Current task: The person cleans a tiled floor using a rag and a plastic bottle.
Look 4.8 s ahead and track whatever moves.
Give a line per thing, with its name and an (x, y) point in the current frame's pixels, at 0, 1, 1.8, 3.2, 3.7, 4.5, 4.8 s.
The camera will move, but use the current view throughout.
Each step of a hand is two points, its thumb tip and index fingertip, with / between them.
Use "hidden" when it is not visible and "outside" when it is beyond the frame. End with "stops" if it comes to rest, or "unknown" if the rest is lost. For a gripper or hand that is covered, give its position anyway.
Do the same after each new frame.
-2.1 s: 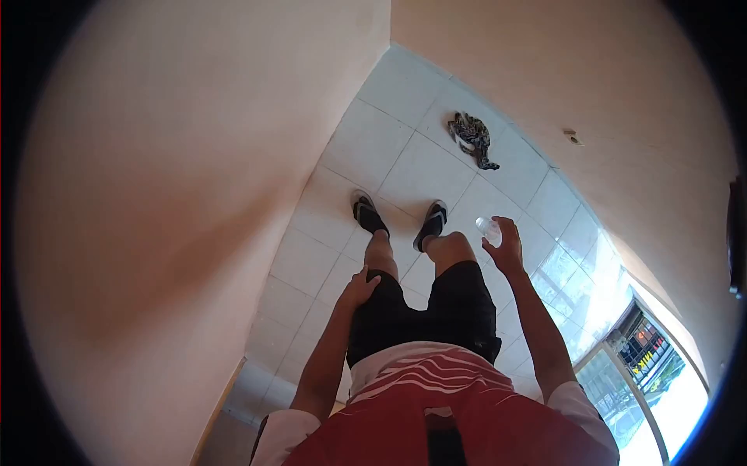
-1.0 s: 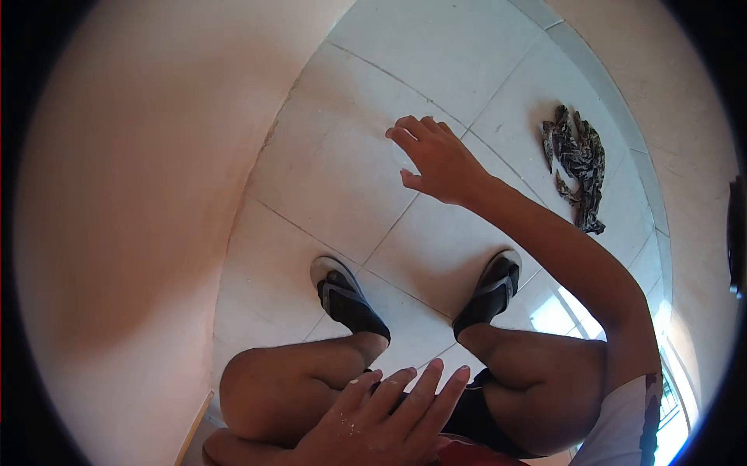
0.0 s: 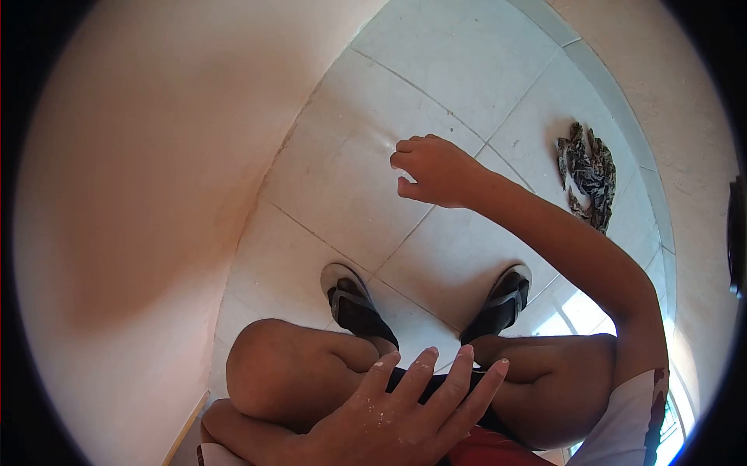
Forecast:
left hand: (471, 431)/(502, 363) (463, 416)/(505, 371) (455, 429)/(491, 385) (451, 423)/(494, 383) (449, 441)/(473, 390) (452, 435)/(493, 400) (446, 425)/(493, 394)
right hand: (404, 177)/(401, 168) (463, 139)/(467, 148) (472, 157)/(472, 157) (418, 191)/(414, 180) (413, 185)/(418, 180) (443, 145)/(471, 158) (450, 144)/(467, 152)

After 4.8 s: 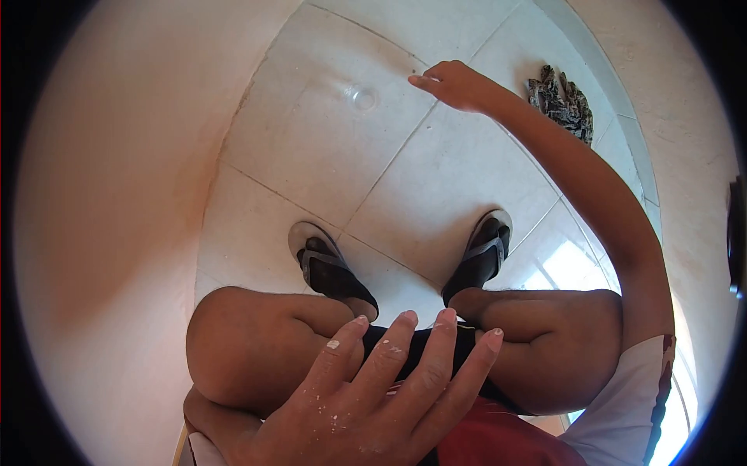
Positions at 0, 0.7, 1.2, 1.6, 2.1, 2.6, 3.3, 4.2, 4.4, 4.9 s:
dark patterned rag: (563, 103) (560, 132) (524, 114) (521, 111) (515, 120) (518, 117) (494, 110) stops
left hand: (435, 383)/(489, 335) (466, 382)/(492, 322) (455, 369)/(508, 306) (455, 366)/(516, 303) (459, 355)/(516, 308) (470, 379)/(505, 323) (457, 418)/(499, 365) (459, 423)/(493, 382) (449, 438)/(489, 393) (440, 431)/(478, 383)
right hand: (412, 81)/(431, 91) (536, 94)/(548, 82) (444, 116)/(443, 110) (446, 97)/(446, 91) (434, 129)/(434, 125) (447, 107)/(449, 103) (378, 108)/(366, 102) (337, 116)/(354, 107) (281, 73)/(304, 72) (249, 67)/(249, 60)

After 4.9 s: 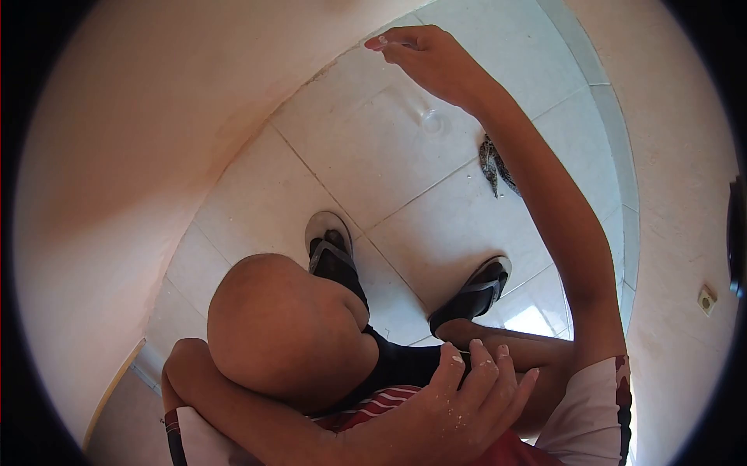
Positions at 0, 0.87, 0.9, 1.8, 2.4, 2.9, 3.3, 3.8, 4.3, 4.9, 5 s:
dark patterned rag: (495, 164) (546, 176) (547, 174) (471, 73) (474, 76) (473, 69) (480, 107) (495, 121) (488, 124) stops
left hand: (494, 412)/(530, 369) (495, 407)/(533, 364) (493, 407)/(532, 363) (460, 364)/(489, 314) (471, 359)/(501, 310) (477, 353)/(508, 304) (477, 359)/(510, 307) (494, 363)/(523, 313) (494, 355)/(524, 294) (469, 358)/(502, 308) (478, 340)/(509, 287)
right hand: (384, 51)/(376, 43) (505, 155)/(500, 137) (508, 152)/(501, 135) (399, 70)/(391, 66) (383, 85)/(380, 87) (399, 55)/(395, 56) (449, 52)/(443, 50) (450, 90)/(445, 83) (453, 92)/(447, 89) (447, 86)/(439, 81) (444, 85)/(436, 81)

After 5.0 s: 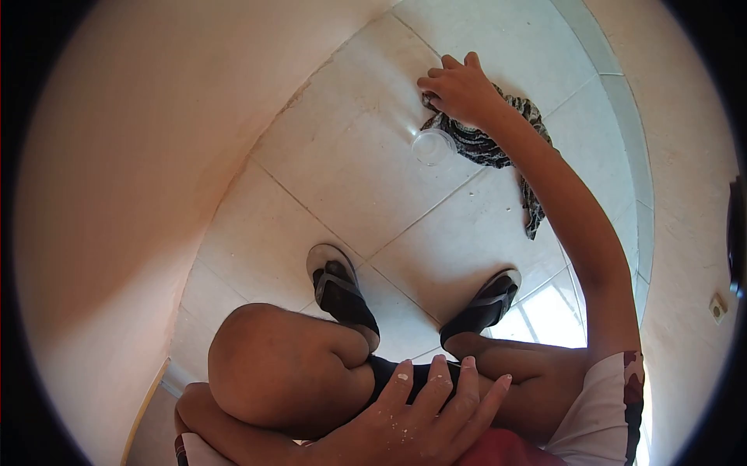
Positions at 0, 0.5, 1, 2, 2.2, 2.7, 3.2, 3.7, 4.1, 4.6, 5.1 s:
dark patterned rag: (487, 141) (490, 135) (495, 135) (510, 134) (513, 137) (502, 129) (501, 136) (512, 142) (497, 134) (501, 137) (512, 142)
left hand: (457, 428)/(494, 380) (473, 418)/(510, 370) (470, 414)/(509, 363) (472, 420)/(509, 368) (474, 416)/(505, 365) (482, 422)/(521, 373) (486, 419)/(521, 368) (472, 405)/(503, 362) (469, 411)/(499, 368) (466, 418)/(504, 367) (466, 421)/(508, 375)
right hand: (435, 95)/(425, 90) (424, 91)/(423, 80) (426, 102)/(426, 87) (440, 125)/(436, 110) (455, 139)/(449, 129) (438, 92)/(433, 88) (440, 103)/(438, 99) (468, 130)/(460, 122) (433, 101)/(432, 96) (432, 108)/(429, 103) (459, 126)/(454, 119)

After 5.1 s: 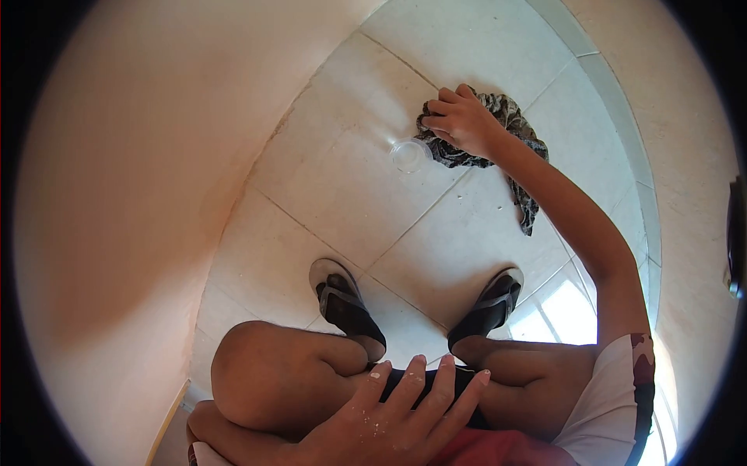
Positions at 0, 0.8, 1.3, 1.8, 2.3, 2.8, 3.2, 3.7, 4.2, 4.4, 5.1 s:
dark patterned rag: (490, 140) (486, 139) (473, 128) (502, 130) (494, 128) (494, 128) (494, 129) (485, 135) (511, 133) (495, 157) (495, 172)
left hand: (442, 419)/(482, 372) (466, 420)/(500, 376) (430, 427)/(464, 361) (440, 427)/(484, 365) (435, 423)/(472, 358) (433, 427)/(474, 364) (434, 425)/(471, 363) (441, 425)/(482, 364) (441, 429)/(484, 369) (455, 433)/(506, 378) (483, 436)/(542, 389)
right hand: (437, 132)/(429, 125) (443, 116)/(437, 110) (415, 68)/(416, 66) (500, 58)/(497, 50) (472, 53)/(461, 42) (478, 42)/(472, 33) (469, 49)/(460, 43) (454, 72)/(444, 65) (529, 75)/(523, 64) (485, 118)/(473, 102) (503, 143)/(489, 124)

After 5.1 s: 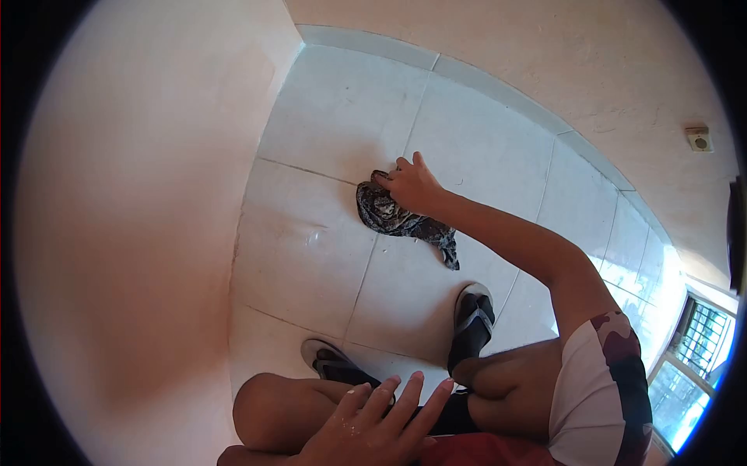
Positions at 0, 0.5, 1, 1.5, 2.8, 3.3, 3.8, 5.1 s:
dark patterned rag: (403, 216) (410, 196) (417, 218) (419, 215) (422, 209) (423, 227) (422, 214) (426, 224)
left hand: (422, 442)/(443, 387) (420, 439)/(425, 383) (446, 438)/(472, 384) (445, 442)/(466, 390) (407, 445)/(407, 396) (439, 444)/(471, 392) (397, 446)/(394, 392) (413, 431)/(434, 378)
right hand: (396, 188)/(379, 179) (415, 129)/(409, 117) (439, 166)/(421, 156) (439, 170)/(431, 157) (429, 140)/(426, 138) (442, 205)/(430, 192) (439, 149)/(426, 136) (456, 199)/(453, 178)

